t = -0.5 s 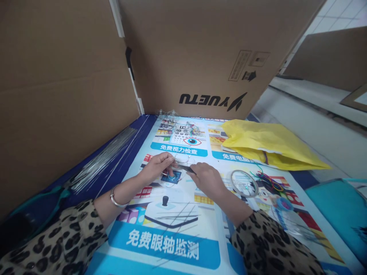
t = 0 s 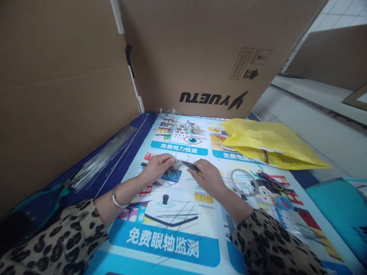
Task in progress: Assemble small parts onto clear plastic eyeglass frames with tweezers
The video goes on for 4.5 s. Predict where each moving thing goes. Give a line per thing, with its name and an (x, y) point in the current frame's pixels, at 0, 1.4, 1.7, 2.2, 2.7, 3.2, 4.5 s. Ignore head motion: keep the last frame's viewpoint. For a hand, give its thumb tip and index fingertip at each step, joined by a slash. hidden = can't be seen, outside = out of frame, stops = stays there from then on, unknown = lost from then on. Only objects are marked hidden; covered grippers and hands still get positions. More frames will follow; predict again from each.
small yellow-handled pliers: (196, 170) (194, 171) (195, 170) (195, 171) (194, 167) (192, 161) (195, 159)
thin silvery wire frame piece: (178, 164) (184, 170) (183, 173) (184, 173) (184, 171) (181, 168) (182, 166)
left hand: (175, 159)/(175, 165) (180, 166)/(184, 169) (181, 176)/(182, 180) (180, 176)/(178, 177) (176, 175)/(177, 175) (174, 166)/(178, 168) (181, 164)/(179, 164)
right hand: (189, 171)/(193, 171) (187, 179)/(188, 180) (188, 178)/(189, 178) (192, 181)/(191, 181) (193, 174)/(190, 176) (190, 166)/(187, 167) (184, 164)/(188, 162)

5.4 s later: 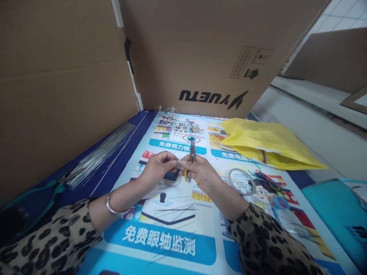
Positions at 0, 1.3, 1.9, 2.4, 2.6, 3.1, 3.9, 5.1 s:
small yellow-handled pliers: (192, 157) (194, 158) (194, 158) (192, 160) (194, 160) (189, 164) stops
thin silvery wire frame piece: (179, 166) (180, 165) (181, 166) (178, 164) (175, 160) (173, 160) (174, 164) (178, 161)
left hand: (180, 162)/(176, 162) (179, 162)/(176, 164) (180, 163)/(178, 164) (173, 156)/(174, 162) (169, 152)/(171, 156) (167, 150)/(167, 155) (170, 153)/(169, 159) (172, 152)/(169, 156)
right hand: (183, 162)/(185, 161) (184, 160)/(185, 162) (184, 159)/(186, 162) (184, 160)/(183, 163) (186, 159)/(185, 162) (191, 161)/(190, 161) (190, 162)/(188, 161) (189, 168)/(190, 168)

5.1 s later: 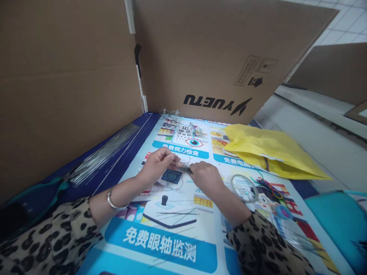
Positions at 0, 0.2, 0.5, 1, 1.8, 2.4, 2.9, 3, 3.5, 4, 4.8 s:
small yellow-handled pliers: (190, 170) (191, 172) (193, 167) (185, 173) (183, 175) (184, 174) (187, 174) (188, 174) (193, 166) (195, 167) (197, 170)
left hand: (176, 154)/(173, 159) (176, 158)/(176, 161) (176, 154)/(174, 159) (176, 158)/(175, 162) (178, 161)/(177, 166) (179, 159)/(175, 165) (179, 169)/(184, 172) (179, 171)/(185, 173) (175, 161)/(179, 164) (177, 162)/(180, 162) (175, 168)/(174, 172)
right hand: (191, 172)/(193, 172) (188, 173)/(192, 174) (193, 169)/(194, 169) (188, 169)/(185, 164) (187, 171)/(183, 164) (188, 170)/(185, 165) (193, 174)/(189, 176) (193, 174)/(189, 176) (195, 167)/(192, 163) (195, 168)/(192, 165) (201, 169)/(197, 168)

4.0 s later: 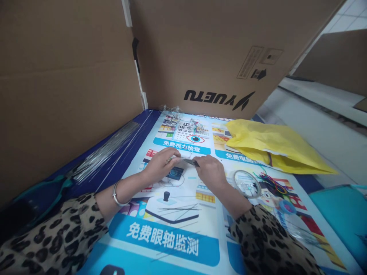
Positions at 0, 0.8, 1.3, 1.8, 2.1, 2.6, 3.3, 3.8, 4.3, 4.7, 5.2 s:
small yellow-handled pliers: (196, 163) (199, 167) (198, 166) (202, 165) (201, 166) (201, 165) (201, 165) (202, 164) (202, 164) (203, 164) (208, 161)
thin silvery wire frame piece: (180, 160) (181, 163) (181, 164) (186, 168) (185, 167) (187, 168) (188, 168) (187, 167) (188, 167) (188, 167) (183, 163)
left hand: (178, 158)/(181, 158) (177, 165)/(175, 168) (178, 165)/(176, 165) (186, 169)/(183, 172) (186, 166)/(181, 170) (184, 162)/(181, 166) (184, 164)/(183, 166) (183, 163)/(181, 165) (184, 164)/(181, 166) (185, 167)/(182, 166) (183, 164)/(178, 163)
right hand: (197, 165)/(193, 161) (203, 165)/(198, 164) (198, 167)/(193, 164) (197, 163)/(194, 162) (198, 165)/(193, 162) (199, 165)/(193, 162) (198, 162)/(194, 161) (199, 162)/(194, 161) (199, 162)/(195, 160) (199, 162)/(194, 161) (200, 157)/(198, 157)

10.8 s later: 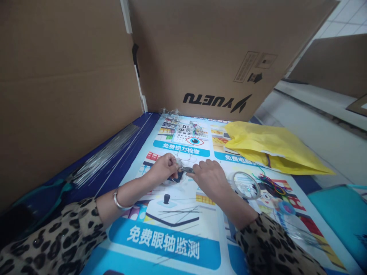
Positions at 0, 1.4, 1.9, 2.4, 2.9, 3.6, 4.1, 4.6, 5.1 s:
small yellow-handled pliers: (193, 170) (194, 172) (191, 174) (195, 172) (196, 172) (199, 169) (198, 167) (201, 164) (197, 167)
thin silvery wire frame piece: (179, 165) (177, 164) (177, 165) (178, 164) (178, 164) (181, 167) (183, 168) (185, 166) (185, 171)
left hand: (181, 167)/(176, 164) (176, 163)/(170, 160) (177, 163)/(171, 160) (178, 164)/(171, 160) (179, 164)/(172, 160) (184, 169)/(176, 166) (184, 166)/(176, 165) (186, 171)/(183, 164) (187, 171)/(183, 175)
right hand: (189, 174)/(197, 172) (186, 174)/(195, 175) (185, 175)/(192, 178) (186, 173)/(195, 177) (187, 172)/(195, 177) (191, 168)/(195, 170) (191, 168)/(191, 172) (192, 171)/(192, 170) (189, 173)/(188, 170)

